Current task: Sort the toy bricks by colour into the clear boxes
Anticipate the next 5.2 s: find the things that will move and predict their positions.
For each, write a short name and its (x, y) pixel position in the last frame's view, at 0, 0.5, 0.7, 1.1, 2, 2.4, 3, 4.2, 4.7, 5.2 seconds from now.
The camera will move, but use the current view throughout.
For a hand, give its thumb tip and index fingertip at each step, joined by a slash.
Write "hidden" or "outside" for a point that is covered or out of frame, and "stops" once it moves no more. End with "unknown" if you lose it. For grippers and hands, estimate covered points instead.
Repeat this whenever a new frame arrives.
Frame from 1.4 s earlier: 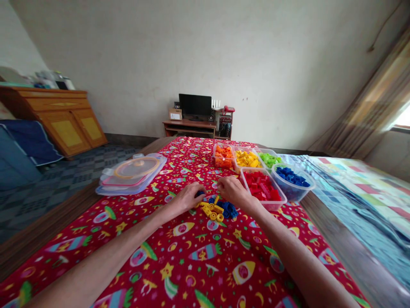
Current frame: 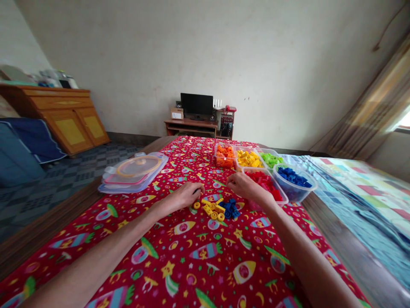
handful of blue bricks: hidden hidden hidden (222, 200) (226, 179) (212, 186) hidden (298, 161) hidden hidden
bunch of yellow bricks: (213, 209) (213, 209) (219, 212) (212, 202) (209, 195) (203, 203) stops
left hand: (200, 191)/(201, 197) (223, 208)/(222, 204) (222, 208)/(217, 208) (211, 202)/(206, 202) (216, 193)/(213, 191) (215, 183)/(213, 180) (217, 190)/(219, 171) (192, 181)/(197, 183) (184, 184)/(188, 183) (180, 191)/(184, 193)
right hand: (232, 184)/(229, 189) (226, 196)/(226, 200) (229, 190)/(228, 194) (224, 210)/(225, 203) (221, 172)/(221, 174) (214, 176)/(211, 181) unknown

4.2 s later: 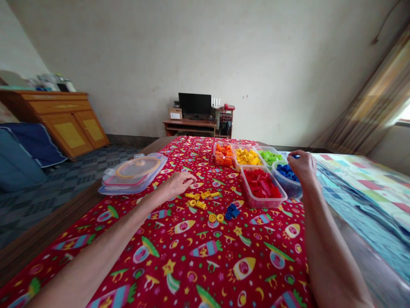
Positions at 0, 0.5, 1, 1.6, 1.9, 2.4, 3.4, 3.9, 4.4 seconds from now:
small bunch of blue bricks: (231, 212) (231, 212) (231, 212) (228, 213) (226, 208) (229, 214) (209, 202) (226, 210) hidden
left hand: (191, 181)/(196, 182) (183, 183)/(187, 183) (179, 191)/(184, 193) (192, 184)/(190, 191) (192, 185)/(190, 192) (192, 185)/(191, 191) (189, 181)/(190, 188) stops
right hand: (290, 159)/(288, 157) (290, 148)/(286, 147) (221, 198)/(219, 201) (232, 214)/(225, 212) (229, 204)/(225, 204) (227, 218)/(226, 215) (205, 205)/(205, 204) (220, 213)/(222, 216) (223, 231)/(217, 230)

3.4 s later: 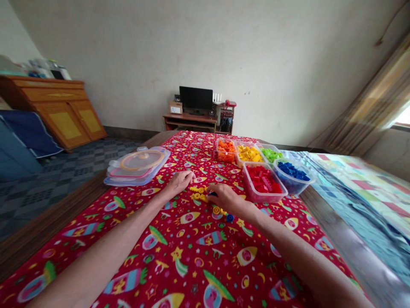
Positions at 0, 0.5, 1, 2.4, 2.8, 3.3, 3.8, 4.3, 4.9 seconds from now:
small bunch of blue bricks: (213, 195) (231, 202) hidden hidden hidden hidden hidden hidden hidden
bunch of yellow bricks: (202, 196) (202, 196) (202, 196) (202, 196) (200, 192) (201, 192) (201, 193) (215, 193) (213, 193)
single blue brick: hidden hidden hidden hidden (122, 225) (122, 225) (152, 214) (208, 189) (212, 189)
left hand: (192, 175)/(193, 182) (194, 175)/(194, 183) (194, 176)/(194, 183) (187, 167)/(190, 169) (165, 147)/(169, 146) (158, 159)/(162, 161) (163, 215)/(163, 213) (201, 180)/(205, 177) (219, 202)/(215, 169)
right hand: (209, 198)/(209, 197) (224, 206)/(225, 209) (225, 223)/(220, 222) (230, 191)/(231, 195) (206, 213)/(199, 198) (210, 196)/(207, 183) (210, 192)/(207, 183) (225, 177)/(220, 178) (218, 187)/(213, 188)

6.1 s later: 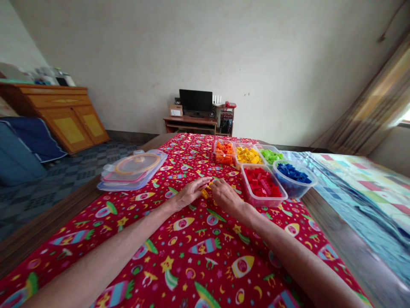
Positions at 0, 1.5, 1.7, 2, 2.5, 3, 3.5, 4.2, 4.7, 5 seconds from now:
bunch of yellow bricks: (206, 190) (212, 190) (209, 188) (211, 187) (213, 187) (210, 189) (209, 189) (204, 189) (208, 194) (213, 195)
left hand: (207, 193)/(213, 180) (211, 194)/(207, 193) (210, 189)/(205, 189) (204, 185)/(201, 186) (207, 192)/(208, 189) (208, 193)/(206, 194) (208, 193)/(206, 192) (205, 191)/(204, 190) (208, 187)/(207, 188) (210, 189)/(210, 190)
right hand: (215, 193)/(211, 195) (217, 207)/(214, 203) (221, 197)/(217, 199) (222, 195)/(216, 189) unknown

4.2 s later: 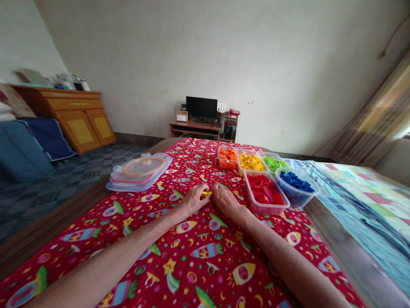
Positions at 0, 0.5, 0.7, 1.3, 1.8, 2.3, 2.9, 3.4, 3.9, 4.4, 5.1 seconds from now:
bunch of yellow bricks: (208, 193) (212, 198) (216, 200) (215, 204) (242, 170) hidden hidden hidden hidden hidden hidden
left hand: (208, 195)/(207, 194) (211, 191)/(211, 192) (213, 193)/(214, 194) (210, 193)/(214, 180) (207, 191)/(211, 186) (205, 190)/(210, 188) (207, 192)/(213, 194) (208, 195)/(214, 196) (206, 196)/(215, 196) (207, 197)/(215, 198) (205, 192)/(213, 194)
right hand: (215, 195)/(211, 196) (209, 190)/(210, 196) (216, 184)/(211, 195) (211, 192)/(212, 195) (240, 162)/(238, 164) unknown

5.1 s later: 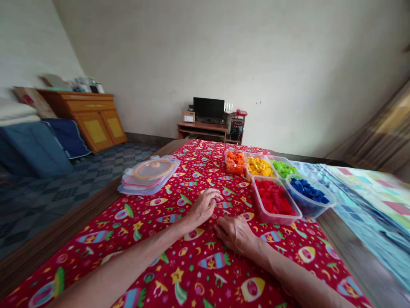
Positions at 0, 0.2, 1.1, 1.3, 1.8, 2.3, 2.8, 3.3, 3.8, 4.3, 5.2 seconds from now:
round clear lid with orange rim: (154, 169) (154, 169) (157, 169) (155, 170) (170, 162) (204, 154) (209, 150) (229, 199) (228, 219) stops
round clear box of blue bricks: (309, 197) (309, 197) (309, 197) (309, 197) (307, 196) (328, 170) (237, 224) (225, 230) stops
left hand: (213, 198)/(221, 200) (196, 178)/(204, 178) (163, 174)/(165, 174) (165, 171)/(165, 170) (166, 158)/(167, 154) (187, 156)/(182, 151) (179, 153)/(186, 154) (209, 189)/(208, 189) (208, 203)/(205, 203) (210, 203)/(212, 205) (214, 203)/(211, 206)
right hand: (217, 226)/(220, 231) (217, 227)/(222, 234) (217, 227)/(222, 234) (222, 221)/(227, 229) (323, 188)/(327, 193) (354, 178)/(345, 176) (263, 205)/(255, 208) (261, 198)/(263, 218) (254, 205)/(249, 204) (244, 207)/(234, 203) (245, 207)/(238, 209)

